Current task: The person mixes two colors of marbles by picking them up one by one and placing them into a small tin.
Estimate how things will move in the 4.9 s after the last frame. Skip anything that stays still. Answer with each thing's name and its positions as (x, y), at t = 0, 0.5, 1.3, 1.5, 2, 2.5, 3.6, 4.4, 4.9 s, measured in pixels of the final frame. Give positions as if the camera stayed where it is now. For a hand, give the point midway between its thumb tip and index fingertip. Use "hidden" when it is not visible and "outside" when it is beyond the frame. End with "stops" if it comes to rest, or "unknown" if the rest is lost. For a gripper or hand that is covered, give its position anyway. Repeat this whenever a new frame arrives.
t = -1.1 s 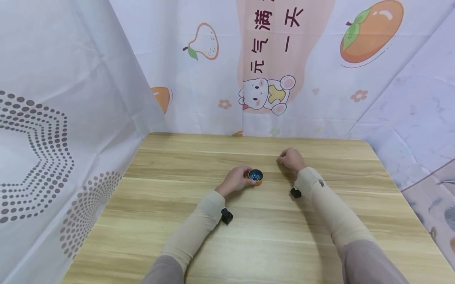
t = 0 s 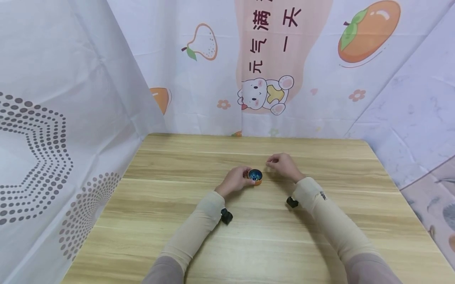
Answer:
small marble: (267, 164) (263, 166) (258, 170) (258, 170) hidden hidden hidden hidden hidden
right hand: (266, 165) (261, 167) (257, 172) (256, 173) (256, 172) (259, 169) (262, 168) (262, 168) (266, 171)

